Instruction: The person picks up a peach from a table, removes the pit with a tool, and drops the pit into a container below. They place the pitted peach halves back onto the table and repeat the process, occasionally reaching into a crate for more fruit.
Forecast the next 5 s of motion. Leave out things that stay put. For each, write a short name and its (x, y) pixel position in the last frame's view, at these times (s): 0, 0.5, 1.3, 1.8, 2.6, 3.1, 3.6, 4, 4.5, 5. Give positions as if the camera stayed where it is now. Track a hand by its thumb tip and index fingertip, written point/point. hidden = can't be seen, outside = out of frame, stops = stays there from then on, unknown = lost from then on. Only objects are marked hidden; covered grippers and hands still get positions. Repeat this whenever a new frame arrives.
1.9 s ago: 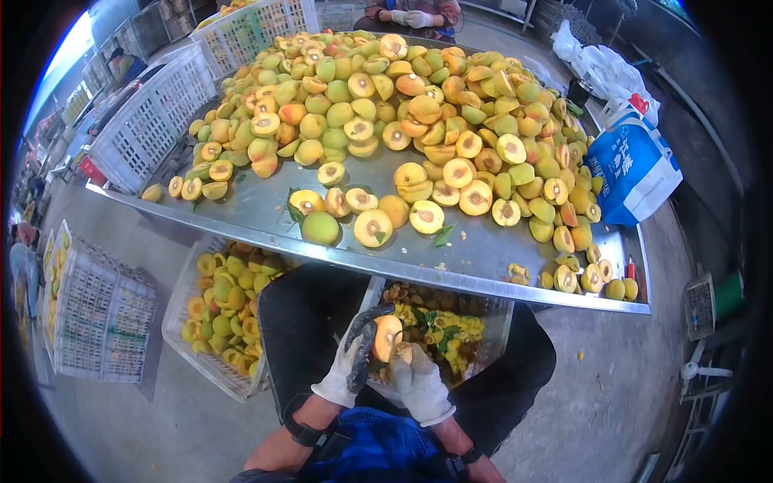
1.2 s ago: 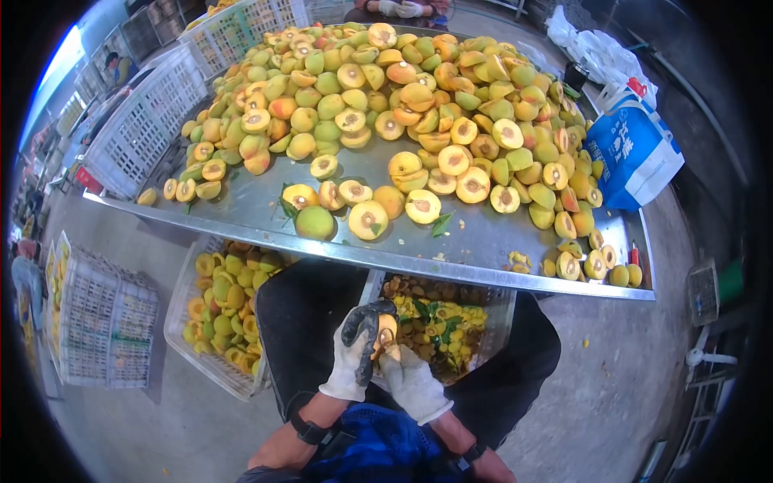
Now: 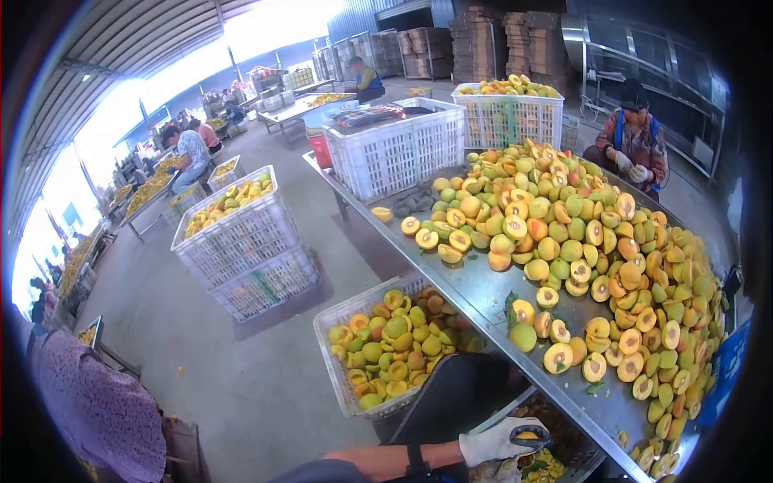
small metal pitting tool: hidden hidden hidden (532, 450) (554, 460) (528, 459) (533, 457) (538, 441) (537, 447) (538, 449)
orange-yellow peach half: (527, 436) (537, 440) (548, 445) (546, 442) (521, 423) hidden hidden hidden hidden hidden
green peach half: (522, 337) (522, 337) (522, 337) (522, 337) (522, 337) (528, 333) (526, 350) (531, 424) (533, 426) (533, 439)
left hand: (536, 448)/(545, 437) (541, 453)/(552, 444) (554, 440)/(557, 432) (552, 431)/(554, 428) (513, 380)/(541, 401) (536, 350)/(541, 319) (539, 364)/(548, 335) (551, 419)/(556, 406) (551, 432)/(560, 422) (548, 442)/(559, 436)
right hand: (511, 455)/(489, 474) (524, 461)/(501, 479) (527, 456)/(506, 471) (525, 456)/(510, 467) (549, 469)/(529, 476) (519, 466)/(506, 472) (521, 465)/(519, 459) (523, 454)/(526, 446) (530, 450)/(516, 453) (539, 454)/(519, 470)

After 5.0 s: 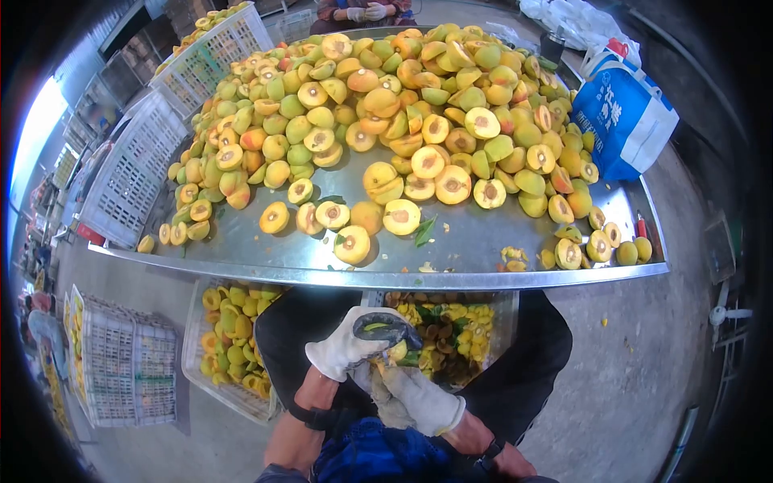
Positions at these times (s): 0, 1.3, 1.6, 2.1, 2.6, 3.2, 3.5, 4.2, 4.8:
small metal pitting tool: (384, 362) (387, 364) (429, 349) (429, 355) (407, 343) (400, 347) (405, 338) (401, 347) (400, 347)
green peach half: (389, 341) (383, 327) (322, 336) hidden hidden hidden hidden hidden hidden
yellow peach half: (351, 244) (351, 244) (351, 244) (359, 239) (377, 303) (395, 328) (395, 322) (390, 330) (391, 329)
left hand: (391, 346)/(407, 325) (342, 305)/(372, 293) (308, 325)/(306, 307) (356, 253)/(344, 221) (356, 296)/(370, 262) (381, 320)/(388, 304) (375, 325)/(393, 292) (378, 299)/(388, 306) (369, 313)/(390, 311)
right hand: (388, 368)/(384, 396) (385, 389)/(382, 388) (427, 365)/(428, 365) (425, 364)/(426, 368) (399, 361)/(398, 349) (392, 365)/(394, 354) (398, 354)/(388, 353) (395, 361)/(396, 350) (396, 360)/(400, 352)

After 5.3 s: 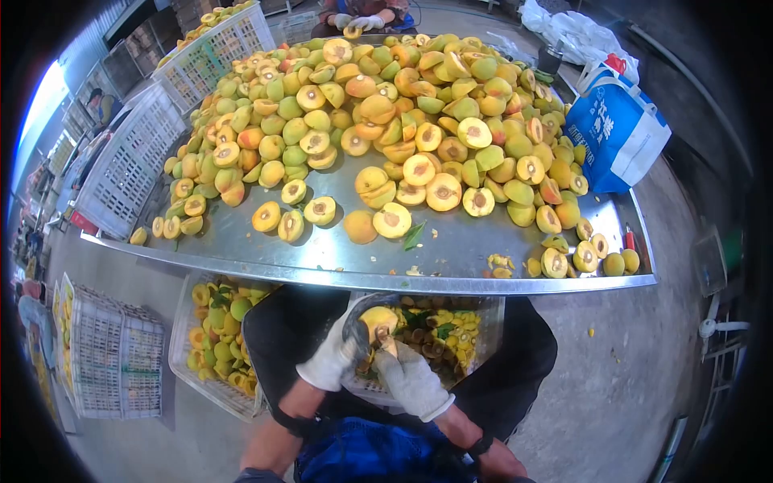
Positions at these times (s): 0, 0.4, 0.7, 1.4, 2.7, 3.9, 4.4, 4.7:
small metal pitting tool: (388, 344) (380, 357) (377, 357) (383, 356) (412, 355) (387, 346) stops
yellow peach half: (379, 325) (378, 336) (377, 339) (389, 338) hidden hidden hidden hidden
orange peach half: (360, 226) (360, 226) (360, 226) (360, 226) (363, 223) (380, 327) (387, 328) (389, 326)
left hand: (365, 329)/(386, 302) (385, 332)/(391, 319) (373, 340)/(387, 322) (388, 328)/(394, 314) (362, 252)/(358, 203) (371, 323)/(372, 302) (383, 323)/(393, 309) (386, 324)/(391, 304)
right hand: (381, 358)/(378, 354) (374, 370)/(371, 371) (372, 368)/(365, 383) (374, 369)/(374, 387) (408, 363)/(402, 373) (381, 364)/(382, 358) (380, 361)/(369, 366) (381, 359)/(375, 384)

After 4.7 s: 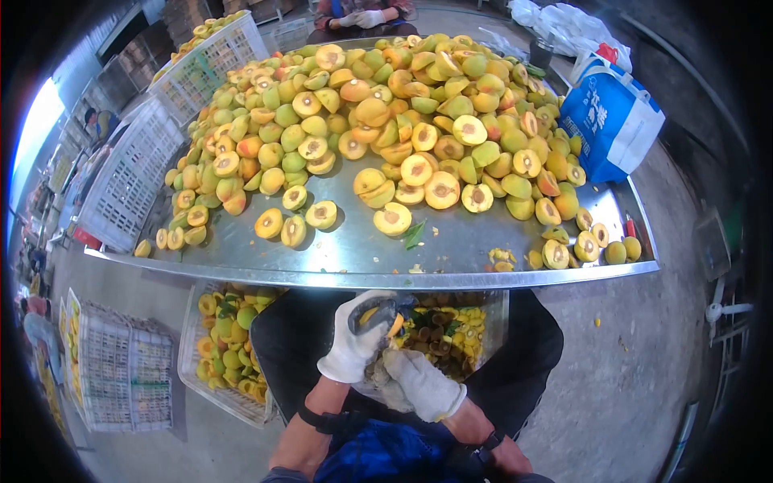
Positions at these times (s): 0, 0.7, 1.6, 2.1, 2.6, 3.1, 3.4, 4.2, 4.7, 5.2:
small metal pitting tool: (391, 344) (400, 361) (444, 346) (423, 352) (433, 347) (439, 347) (424, 353) (401, 348) (388, 348) (384, 350)
orange peach half: (394, 324) (402, 336) (249, 314) (373, 305) (382, 309) (392, 313) hidden hidden hidden hidden
yellow-green peach half: (294, 231) (294, 231) (294, 231) (294, 231) (294, 231) (294, 231) (294, 231) (346, 316) (383, 326) (379, 329)
left hand: (391, 322)/(395, 302) (374, 315)/(393, 313) (238, 291)/(223, 271) (323, 323)/(312, 298) (401, 304)/(402, 296) (391, 340)/(391, 312) (244, 265)/(232, 244) (339, 310)/(338, 284) (369, 327)/(369, 311) (368, 322)/(375, 315)
right hand: (387, 357)/(383, 381) (391, 378)/(392, 395) (437, 358)/(432, 370) (419, 361)/(424, 362) (429, 354)/(431, 353) (435, 356)/(434, 359) (420, 364)/(426, 365) (397, 364)/(397, 353) (381, 362)/(384, 356) (383, 359)/(378, 355)

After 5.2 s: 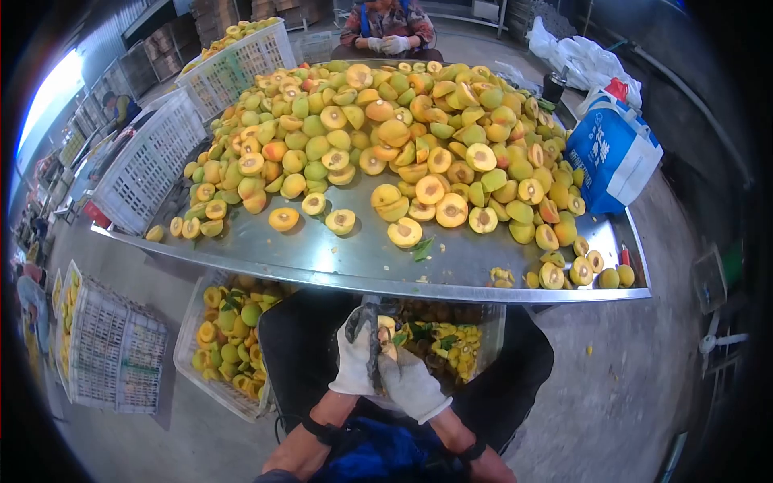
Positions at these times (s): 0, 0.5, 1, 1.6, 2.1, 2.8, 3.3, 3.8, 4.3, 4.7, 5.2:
small metal pitting tool: (389, 349) (395, 342) (392, 352) (402, 356) (433, 350) (419, 346) (410, 346) (411, 348) (402, 359) (436, 355) (432, 352)
yellow-green peach half: (385, 330) (391, 325) (399, 340) (389, 328) hidden hidden hidden hidden hidden hidden hidden
orange-yellow peach half: (284, 219) (284, 219) (284, 219) (284, 219) (284, 219) (353, 291) (410, 324) (420, 331) (409, 341) hidden hidden
left hand: (377, 320)/(384, 315) (379, 318)/(386, 307) (394, 325)/(404, 320) (360, 306)/(395, 312) (250, 268)/(240, 247) (350, 286)/(349, 266) (396, 317)/(405, 309) (409, 325)/(420, 313) (385, 316)/(403, 317) (294, 307)/(282, 285) (354, 227)/(346, 211)
right hand: (387, 356)/(381, 354) (388, 347)/(383, 342) (390, 359)/(386, 379) (406, 377)/(395, 391) (430, 359)/(424, 372) (412, 359)/(405, 361) (405, 355)/(405, 353) (409, 360)/(399, 380) (400, 372)/(393, 385) (433, 364)/(425, 377) (428, 362)/(423, 376)

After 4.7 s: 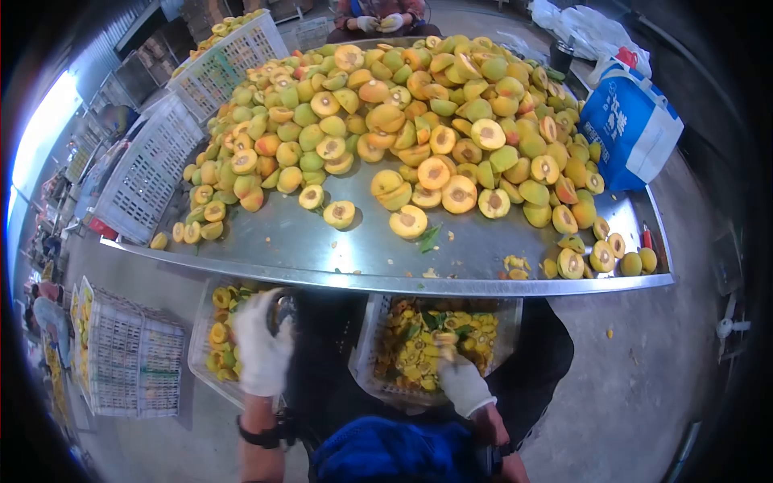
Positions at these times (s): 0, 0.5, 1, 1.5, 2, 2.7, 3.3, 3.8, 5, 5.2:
small metal pitting tool: (447, 353) (441, 351) (405, 334) (404, 350) (403, 354) (402, 354) (399, 370) (428, 348) (415, 362) (411, 363)
pale yellow-green peach half: (339, 214) (350, 218) (394, 316) (403, 331) (404, 335) (403, 336) (409, 351) (318, 336) hidden hidden
left hand: (289, 314)/(275, 292) (352, 221)/(342, 203) (369, 301)/(390, 297) (391, 313)/(403, 315) (398, 326)/(407, 317) (390, 316)/(403, 318) (395, 320)/(419, 329) (283, 322)/(308, 318) (259, 384)/(248, 375) (256, 302)/(251, 288)
right hand: (443, 363)/(435, 376) (438, 362)/(433, 377) (396, 350)/(398, 334) (397, 368)/(398, 353) (398, 367)/(393, 366) (397, 364)/(388, 377) (411, 375)/(403, 400) (422, 372)/(420, 374) (410, 372)/(417, 371) (405, 368)/(413, 371)

